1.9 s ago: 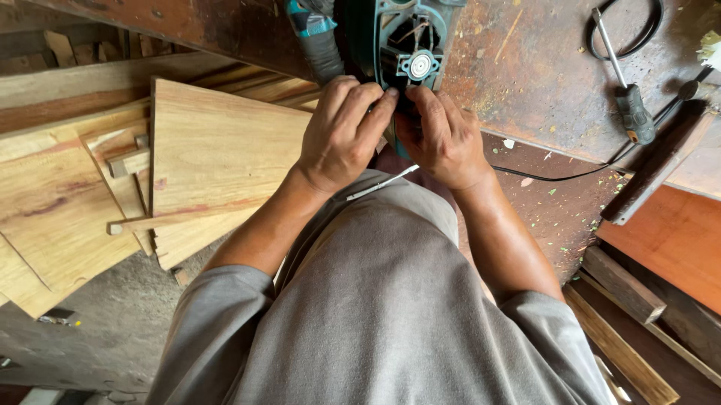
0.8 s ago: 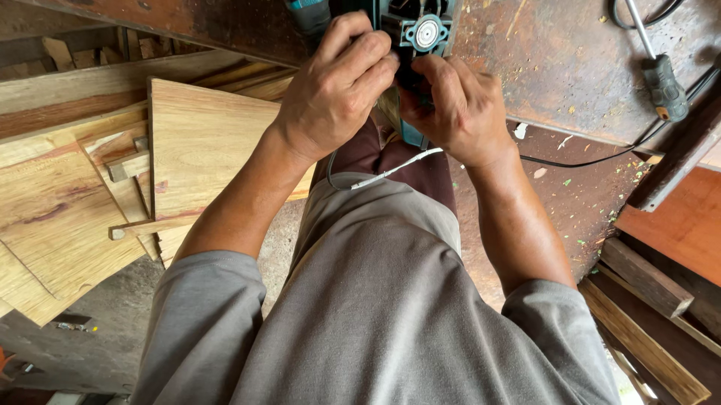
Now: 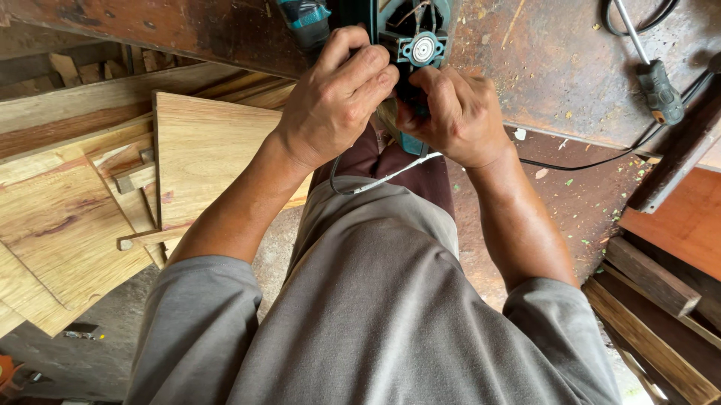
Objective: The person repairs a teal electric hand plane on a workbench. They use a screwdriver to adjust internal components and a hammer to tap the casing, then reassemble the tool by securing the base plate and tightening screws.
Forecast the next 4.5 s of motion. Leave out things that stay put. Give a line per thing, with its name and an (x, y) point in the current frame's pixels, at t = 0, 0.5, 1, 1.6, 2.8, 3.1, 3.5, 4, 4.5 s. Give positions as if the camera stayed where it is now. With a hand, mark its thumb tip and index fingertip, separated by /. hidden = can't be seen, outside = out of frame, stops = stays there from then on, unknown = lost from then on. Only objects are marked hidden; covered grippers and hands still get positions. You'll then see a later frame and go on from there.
teal electric hand planer: (394, 28) (404, 21) (403, 21) (407, 14) stops
left hand: (384, 82)/(391, 70) (401, 92)/(398, 71) (397, 84)/(398, 62) (394, 88)/(401, 62) (417, 89)/(409, 84) (415, 87)/(409, 85) (405, 97)/(409, 82) (400, 91)/(405, 59) (399, 82)/(400, 62)
right hand: (405, 95)/(420, 80) (400, 98)/(420, 73) (402, 100)/(424, 82) (403, 101)/(426, 75) (413, 95)/(432, 71) (417, 91)/(431, 66) (418, 98)/(430, 72) (412, 93)/(426, 66) (412, 97)/(428, 61)

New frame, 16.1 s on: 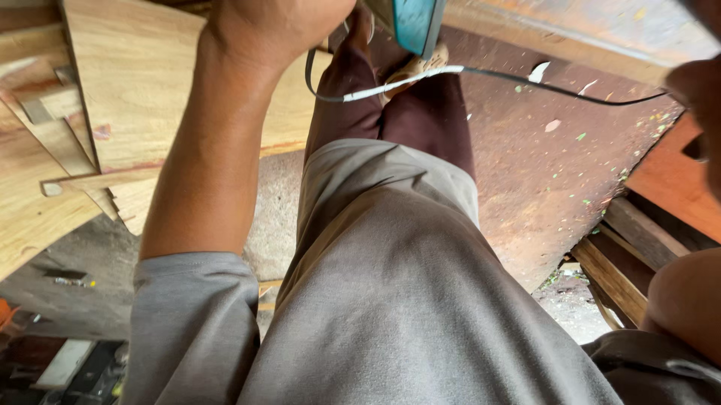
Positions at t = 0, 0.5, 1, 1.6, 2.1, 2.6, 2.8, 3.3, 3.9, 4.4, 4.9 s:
black-handled screwdriver: hidden hidden (617, 11) outside stops
right hand: (565, 152)/(573, 141) (553, 138)/(574, 103) (598, 24)/outside outside outside (389, 9)/outside (326, 10)/outside outside outside (534, 16)/outside (416, 44)/(412, 15)

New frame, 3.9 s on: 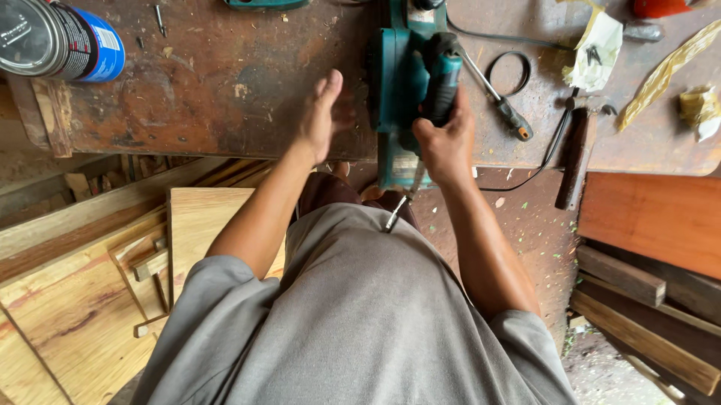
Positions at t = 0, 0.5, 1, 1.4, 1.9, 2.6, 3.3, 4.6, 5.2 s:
teal electric hand planer: (411, 81) (395, 99) (406, 114) (404, 113) (404, 124) (391, 140) (399, 115) stops
black-handled screwdriver: (496, 98) (496, 98) (496, 98) (496, 98) (496, 98) (504, 106) (457, 118) stops
claw hammer with wooden handle: (578, 149) (578, 149) (578, 149) (578, 149) (578, 149) (578, 149) (614, 141) (508, 28) (494, 30)
left hand: (334, 73)/(343, 76) (387, 144)/(384, 87) (385, 151)/(387, 67) (393, 160)/(369, 93) (396, 168)/(374, 100) (388, 176)/(367, 114) (396, 166)/(380, 97) (387, 146)/(382, 104) (398, 171)/(382, 104)
right hand: (420, 123)/(433, 90) (435, 165)/(441, 120) (387, 177)/(381, 162) (385, 191)/(378, 184) (428, 135)/(414, 69) (496, 125)/(504, 96) (595, 132)/(608, 123) (489, 50)/(469, 16) (494, 62)/(470, 17)

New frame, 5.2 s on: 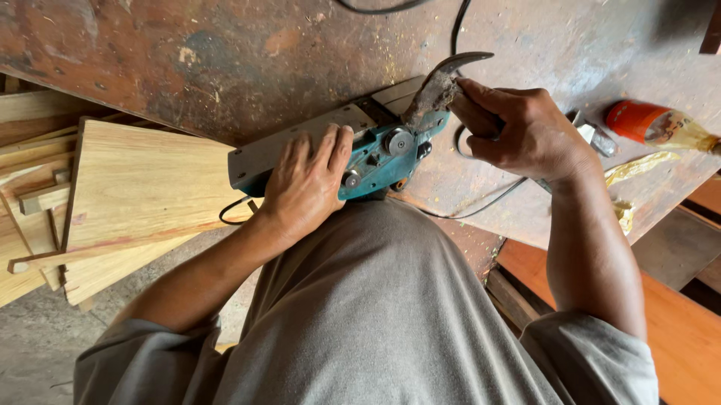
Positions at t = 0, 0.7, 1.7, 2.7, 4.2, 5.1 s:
teal electric hand planer: (358, 152) (359, 157) (358, 145) (347, 146) (359, 134) (363, 135)
claw hammer with wooden handle: (479, 116) (480, 151) (508, 206) (387, 270) stops
black rubber drive belt: (465, 142) (465, 142) (465, 142) (383, 115) (404, 92) (415, 102)
left hand: (339, 201)/(343, 130) (334, 196)/(347, 125) (336, 186)/(329, 105) (345, 180)/(321, 108) (368, 173)/(334, 100) (334, 140)/(347, 97)
right hand: (469, 138)/(463, 83) (470, 146)/(476, 99) (487, 188)/(503, 152) (375, 134)/(385, 101) (398, 115)/(399, 85) (410, 119)/(425, 107)

